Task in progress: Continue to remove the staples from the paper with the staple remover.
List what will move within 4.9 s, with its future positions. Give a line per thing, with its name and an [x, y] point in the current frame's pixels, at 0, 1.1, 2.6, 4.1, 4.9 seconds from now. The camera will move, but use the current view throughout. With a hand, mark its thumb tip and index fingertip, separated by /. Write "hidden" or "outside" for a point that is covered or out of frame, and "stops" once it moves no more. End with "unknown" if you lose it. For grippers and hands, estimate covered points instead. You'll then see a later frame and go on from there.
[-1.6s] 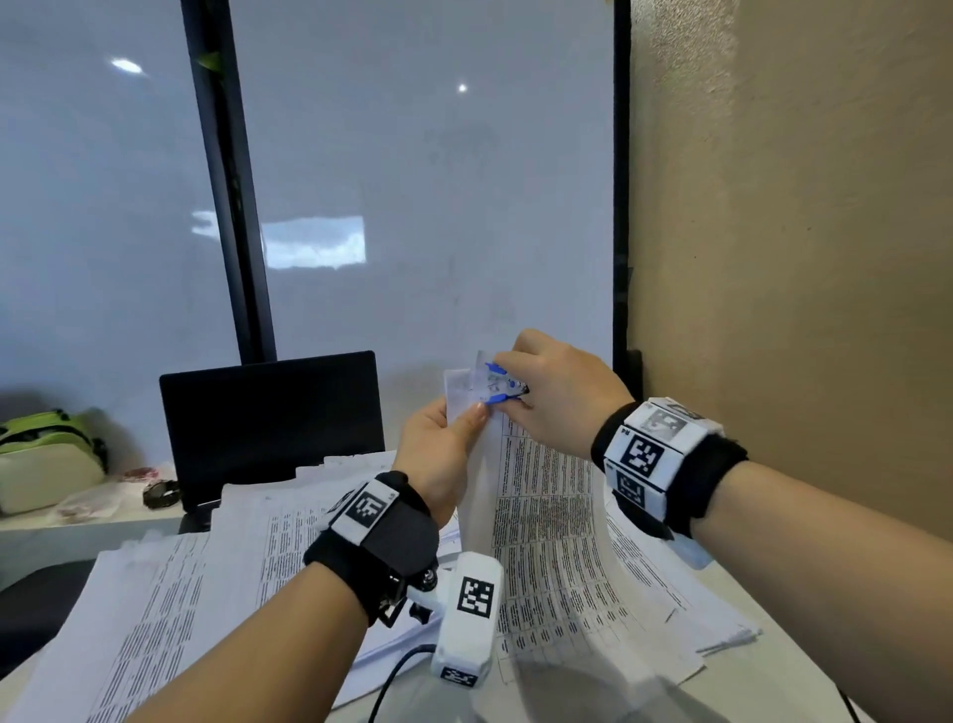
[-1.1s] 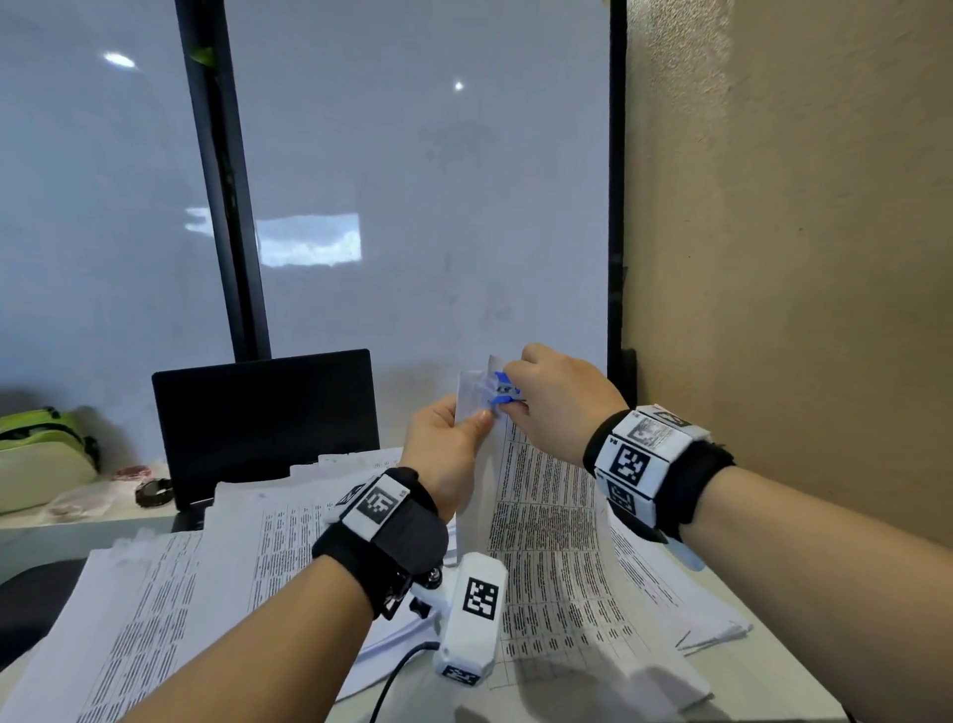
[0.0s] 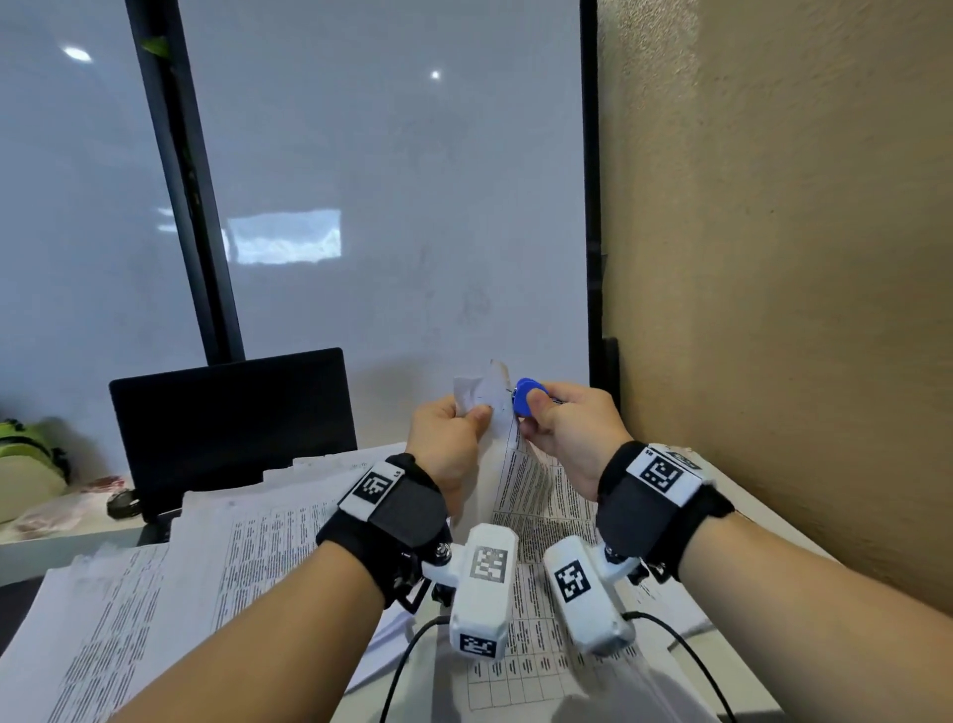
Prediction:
blue staple remover: [526, 397] [550, 399] [578, 408] [688, 487] [614, 480]
set of printed sheets: [536, 544] [576, 561] [604, 568] [614, 586] [551, 563]
left hand: [486, 414]/[505, 408] [517, 424]/[533, 407] [555, 423]/[571, 411] [555, 416]/[558, 443] [474, 419]/[477, 422]
right hand: [529, 398]/[518, 400] [549, 412]/[546, 387] [580, 425]/[578, 406] [693, 490]/[706, 497] [605, 480]/[601, 477]

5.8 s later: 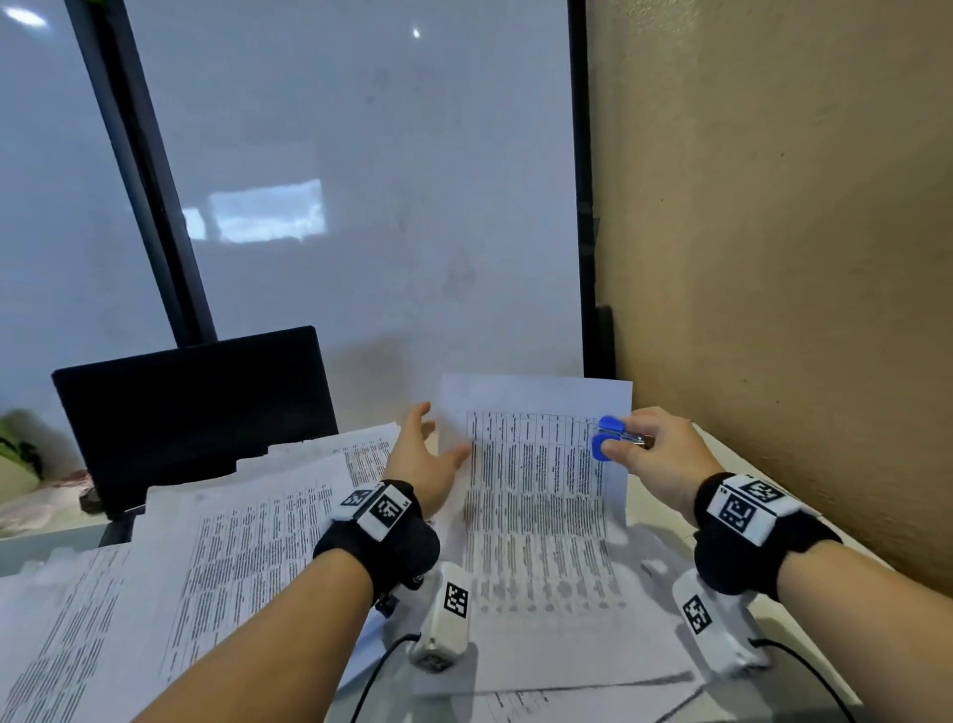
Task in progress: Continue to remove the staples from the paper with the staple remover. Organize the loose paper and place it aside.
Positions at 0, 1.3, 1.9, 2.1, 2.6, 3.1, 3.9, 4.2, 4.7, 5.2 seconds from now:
blue staple remover: [610, 438] [488, 544] [518, 543] [519, 547] [459, 429] [431, 421] [442, 418] [461, 407] [493, 401] [677, 491]
set of printed sheets: [536, 525] [265, 589] [223, 583] stops
set of printed sheets: [596, 704] [596, 704] [596, 704] [533, 590] [525, 575] [505, 585] [508, 572] [512, 565] [501, 552] [568, 589]
left hand: [468, 441]/[435, 405] [197, 567]/[195, 527] [425, 502]/[406, 507] [437, 477]/[428, 489] [423, 431]/[445, 433] [402, 420]/[425, 435] [423, 407]/[435, 432] [435, 409]/[449, 412] [434, 417]/[462, 424] [479, 419]/[481, 447]
right hand: [602, 439]/[604, 428] [486, 543]/[509, 548] [514, 546]/[527, 530] [515, 554]/[520, 530] [453, 442]/[453, 437] [432, 435]/[431, 419] [434, 425]/[437, 405] [457, 418]/[456, 397] [491, 401]/[478, 405] [677, 489]/[682, 497]

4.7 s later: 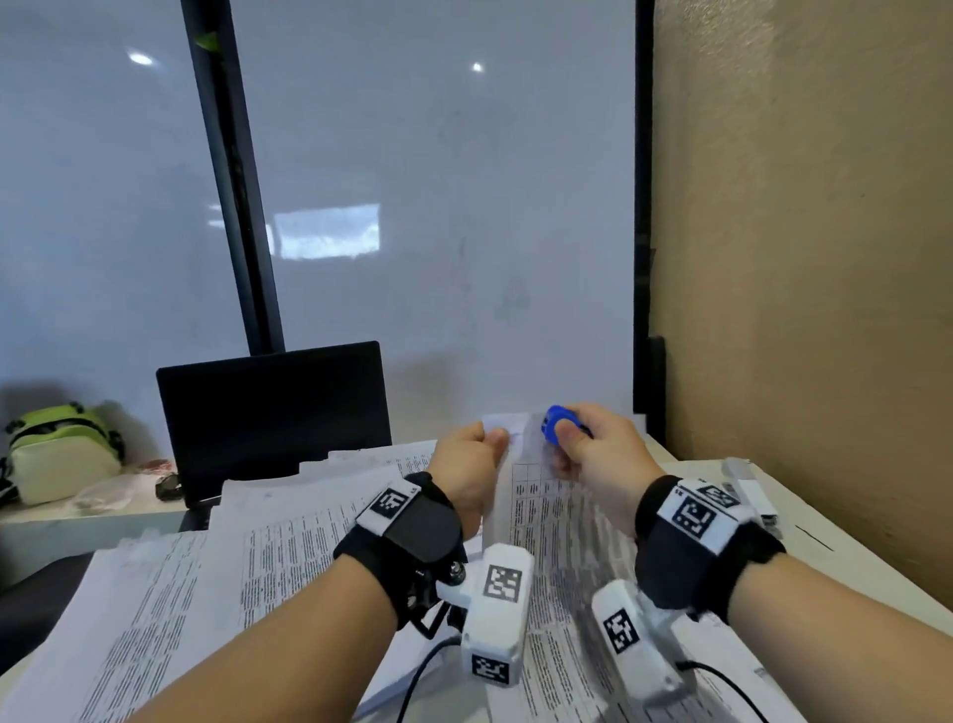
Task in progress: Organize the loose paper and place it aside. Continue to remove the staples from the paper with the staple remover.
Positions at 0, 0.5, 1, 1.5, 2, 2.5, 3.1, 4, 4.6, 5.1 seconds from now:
blue staple remover: [558, 425] [742, 532] [778, 567] [685, 506] [665, 406] [504, 515] [485, 545] [573, 557] [578, 553] [606, 549]
set of printed sheets: [563, 574] [624, 619] [623, 618] [605, 584] [570, 511] [416, 534] [341, 583] [308, 569] stops
set of printed sheets: hidden hidden hidden hidden hidden [577, 591] [577, 591] [577, 591] [603, 585] [629, 603]
left hand: [500, 436]/[526, 445] [541, 441]/[545, 469] [540, 463]/[542, 493] [509, 428]/[527, 439] [489, 484]/[485, 470] [319, 515]/[331, 492] [257, 539]/[286, 533] [519, 544]/[496, 535] [545, 564]/[503, 543] [563, 588]/[509, 560]
right hand: [556, 425]/[544, 427] [742, 530]/[747, 539] [773, 559]/[798, 567] [679, 497]/[669, 520] [653, 402]/[636, 412] [497, 519]/[496, 533] [486, 547]/[512, 545] [579, 552]/[597, 547] [587, 548]/[594, 546] [602, 556]/[624, 548]

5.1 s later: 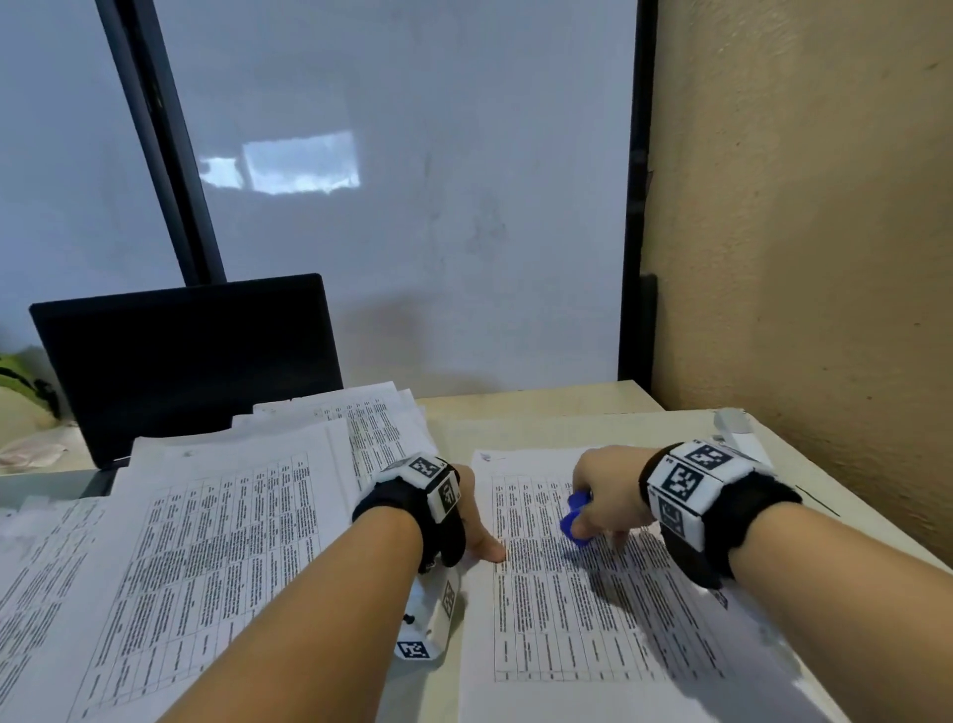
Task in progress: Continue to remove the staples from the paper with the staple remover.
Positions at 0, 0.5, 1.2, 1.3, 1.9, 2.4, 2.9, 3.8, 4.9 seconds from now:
blue staple remover: [575, 517] [580, 508] [580, 512] [582, 512] [582, 511] [582, 505] [600, 500] [517, 376] [511, 378]
set of printed sheets: [596, 589] [584, 576] [584, 576] [584, 576] [586, 574] [585, 560] [596, 557] [583, 617] [576, 645]
left hand: [521, 564]/[467, 525] [515, 549]/[472, 516] [484, 481]/[475, 454] [496, 474]/[479, 449] [481, 473]/[465, 478] [493, 438]/[494, 438] [526, 426]/[512, 420] [489, 375]/[506, 384] [488, 362]/[502, 384]
right hand: [568, 527]/[596, 516] [581, 503]/[600, 498] [585, 506]/[609, 504] [588, 503]/[607, 502] [591, 501]/[606, 500] [587, 499]/[602, 494] [602, 506]/[614, 499] [515, 386]/[500, 337] [514, 393]/[506, 346]

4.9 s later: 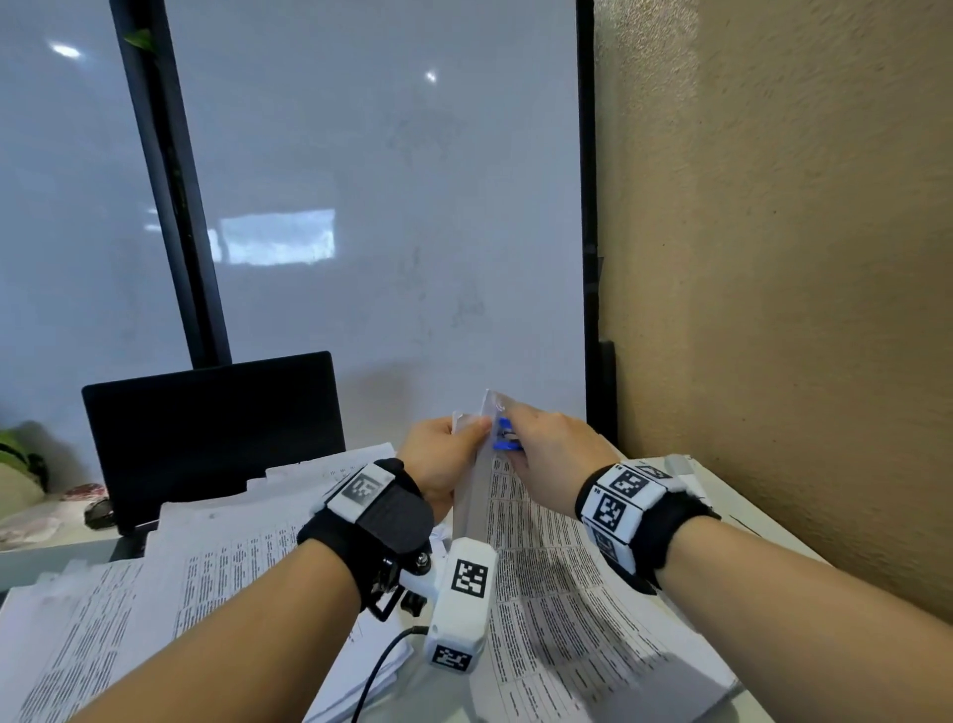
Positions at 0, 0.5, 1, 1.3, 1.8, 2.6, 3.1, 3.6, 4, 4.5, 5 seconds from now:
blue staple remover: [505, 435] [512, 428] [523, 430] [534, 426] [593, 520] [589, 532] [688, 545] [679, 537] [667, 546] [582, 469] [535, 455]
set of printed sheets: [563, 581] [564, 582] [552, 579] [536, 565] [562, 587] [574, 594] [590, 590] [591, 603] [592, 597] [595, 597] [583, 593]
left hand: [488, 424]/[498, 439] [485, 421]/[499, 439] [476, 433]/[484, 437] [476, 428]/[488, 437] [482, 449]/[489, 438] [487, 464]/[504, 465] [496, 433]/[500, 442] [502, 442]/[511, 456] [504, 447]/[516, 472] [519, 446]/[534, 468] [515, 442]/[534, 455]
right hand: [507, 446]/[499, 411] [523, 436]/[515, 413] [519, 434]/[519, 432] [533, 427]/[521, 435] [590, 519]/[589, 530] [589, 529]/[592, 530] [690, 549]/[704, 548] [682, 544]/[693, 535] [670, 541]/[675, 523] [567, 478]/[590, 478] [530, 457]/[535, 446]

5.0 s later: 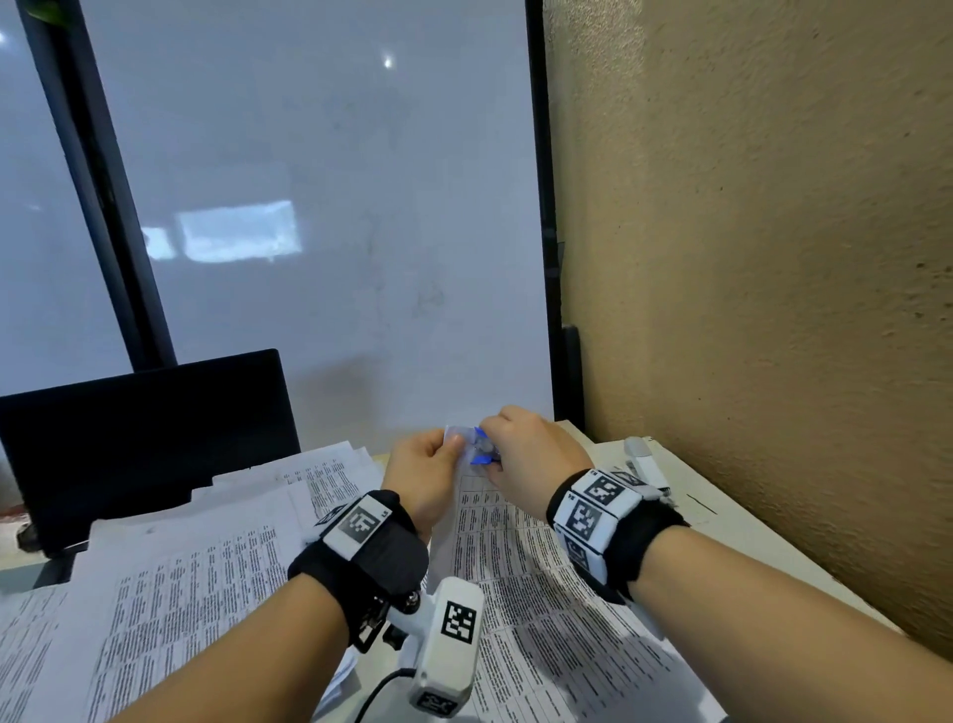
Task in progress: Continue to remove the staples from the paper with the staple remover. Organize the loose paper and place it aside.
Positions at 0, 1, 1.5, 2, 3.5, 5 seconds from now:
blue staple remover: [484, 447] [484, 446] [490, 444] [500, 454] [634, 513] [461, 539]
set of printed sheets: [529, 589] [533, 589] [524, 591] [524, 587] [535, 599] [276, 602]
left hand: [463, 435]/[484, 447] [465, 436]/[485, 442] [452, 444]/[474, 450] [450, 451]/[475, 455] [430, 440]/[437, 459] [173, 580]/[163, 578]
right hand: [478, 450]/[484, 438] [491, 454]/[486, 437] [489, 458]/[485, 438] [496, 457]/[487, 451] [628, 517]/[637, 509] [457, 553]/[476, 559]

